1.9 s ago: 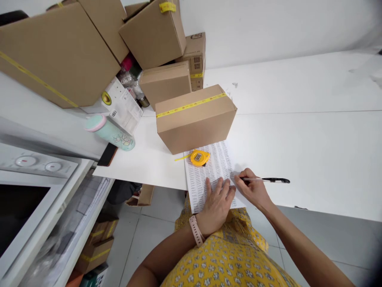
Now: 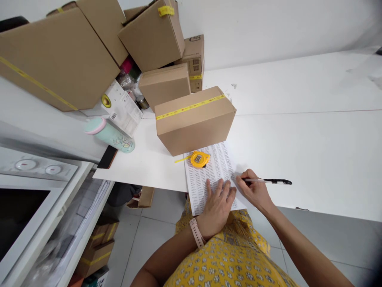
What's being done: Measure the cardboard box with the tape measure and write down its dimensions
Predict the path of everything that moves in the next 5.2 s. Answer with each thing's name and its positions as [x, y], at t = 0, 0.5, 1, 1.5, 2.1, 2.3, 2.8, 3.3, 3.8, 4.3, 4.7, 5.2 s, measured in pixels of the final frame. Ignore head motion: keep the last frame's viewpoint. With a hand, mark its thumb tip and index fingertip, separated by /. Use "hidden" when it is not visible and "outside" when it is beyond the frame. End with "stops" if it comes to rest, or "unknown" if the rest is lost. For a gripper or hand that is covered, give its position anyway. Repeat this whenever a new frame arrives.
yellow tape measure: [199, 159] [199, 159] [199, 159] [199, 159] [199, 159] [199, 159] [200, 160] [201, 161] [213, 188] [208, 189] [210, 200] [160, 166]
black and clear pen: [267, 180] [269, 180] [269, 180] [269, 181] [270, 180] [278, 183] [262, 178] [258, 177] stops
left hand: [227, 202]/[233, 188] [227, 202]/[234, 189] [227, 201]/[234, 189] [227, 201]/[234, 189] [227, 201]/[234, 189] [228, 203]/[235, 189] [204, 170]/[199, 155] [203, 168]/[197, 149] [216, 205]/[210, 166] [215, 207]/[205, 165] [226, 224]/[222, 183] [169, 173]/[163, 156]
right hand: [235, 176]/[242, 183] [236, 175]/[242, 183] [236, 176]/[244, 183] [237, 176]/[243, 183] [237, 175]/[244, 182] [242, 173]/[245, 177] [263, 165]/[251, 158] [264, 166]/[250, 158] [231, 170]/[216, 174] [222, 198]/[221, 188] [222, 192]/[223, 192] [256, 136]/[251, 137]

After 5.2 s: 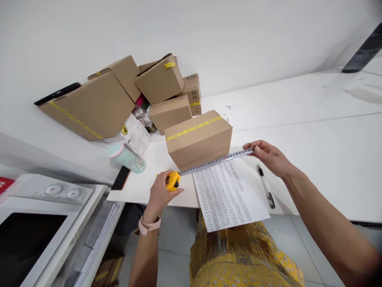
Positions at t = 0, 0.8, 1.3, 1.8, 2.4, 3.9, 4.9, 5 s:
cardboard box with yellow tape stripe: [198, 141] [206, 148] [203, 136] [199, 134] [198, 135] [193, 139] stops
yellow tape measure: [173, 181] [161, 162] [164, 138] [160, 135] [159, 135] [210, 141] [210, 171] [208, 172]
left hand: [180, 187]/[174, 172] [168, 169]/[169, 167] [171, 141]/[170, 142] [164, 138]/[169, 137] [162, 136]/[167, 135] [208, 123]/[203, 132] [208, 156]/[210, 159] [204, 156]/[208, 161]
right hand: [253, 147]/[250, 149] [245, 128]/[246, 135] [226, 120]/[229, 122] [220, 119]/[218, 118] [218, 120]/[218, 119] [205, 120]/[202, 118] [195, 117]/[196, 115] [196, 119]/[196, 120]

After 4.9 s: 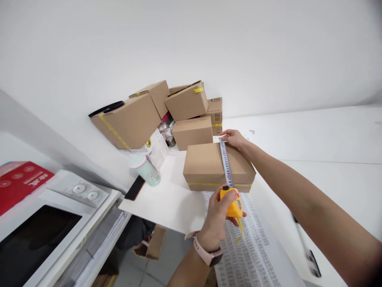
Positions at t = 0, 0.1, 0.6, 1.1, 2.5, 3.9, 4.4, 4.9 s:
cardboard box with yellow tape stripe: [218, 166] [218, 166] [218, 166] [219, 165] [225, 172] [224, 159] stops
yellow tape measure: [231, 203] [229, 203] [230, 204] [185, 190] [261, 229] [244, 231] [228, 201] [221, 195]
black and clear pen: [306, 244] [306, 244] [306, 244] [306, 244] [306, 244] [306, 244] [323, 250] [306, 247]
printed paper sheet: [251, 246] [251, 246] [251, 246] [251, 246] [251, 246] [251, 246] [251, 246] [247, 222]
left hand: [237, 190]/[235, 191] [231, 189]/[233, 193] [230, 191]/[233, 196] [184, 185]/[182, 179] [268, 212]/[261, 211] [252, 243]/[238, 204] [226, 212]/[234, 200] [272, 268]/[260, 228]
right hand: [219, 139]/[219, 138] [220, 141]/[219, 142] [220, 139]/[219, 140] [257, 167]/[245, 168] [224, 144]/[224, 146] [281, 217]/[286, 218] [314, 233]/[301, 225] [283, 224]/[268, 221]

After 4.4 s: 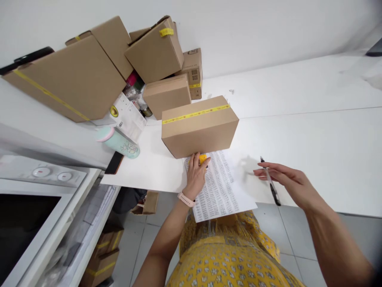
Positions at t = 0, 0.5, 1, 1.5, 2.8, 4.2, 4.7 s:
black and clear pen: [270, 181] [259, 181] [261, 170] [261, 176] stops
printed paper sheet: [220, 184] [216, 173] stops
left hand: [202, 169]/[209, 159] [234, 200]/[228, 176] [226, 199]/[231, 184] stops
right hand: [266, 170]/[258, 167] [244, 169]/[234, 169] [233, 172]/[236, 176] [233, 174]/[242, 180] stops

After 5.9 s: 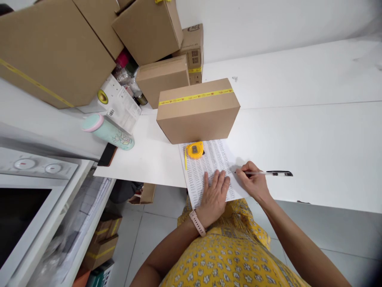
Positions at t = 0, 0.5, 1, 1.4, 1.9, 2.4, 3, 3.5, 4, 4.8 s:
cardboard box with yellow tape stripe: [198, 112] [198, 112] [198, 112] [198, 112] [198, 112] [198, 112] [197, 114] [214, 126] [216, 136] [216, 136]
yellow tape measure: [195, 150] [195, 150] [195, 150] [195, 149] [199, 149] [206, 169] [162, 150] [152, 137] [161, 133] [153, 129]
black and clear pen: [265, 173] [264, 173] [266, 179] [256, 173] [251, 174] [256, 180] stops
right hand: [235, 169]/[243, 175] [235, 169]/[243, 174] [241, 165]/[243, 166] [255, 164]/[244, 158] [257, 164]/[244, 155] [218, 169]/[219, 166] [239, 133]/[241, 132] [258, 103]/[264, 113] [253, 110]/[257, 117] [244, 115]/[242, 114]

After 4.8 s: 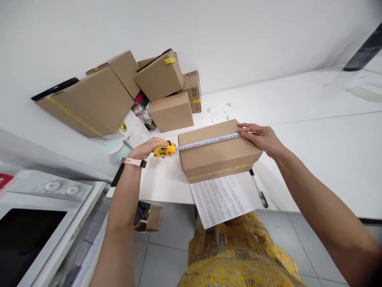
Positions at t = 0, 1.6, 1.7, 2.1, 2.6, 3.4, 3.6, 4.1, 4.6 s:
yellow tape measure: [165, 149] [162, 152] [162, 153] [169, 162] [242, 188] [249, 192] [246, 190] [187, 202] [171, 170]
right hand: [239, 133]/[238, 133] [244, 133]/[244, 131] [244, 133]/[245, 134] [250, 115]/[253, 115] [208, 121]/[211, 119] [207, 131]/[212, 129] [207, 123]/[212, 125] [261, 139]/[252, 148] [234, 129]/[235, 122]

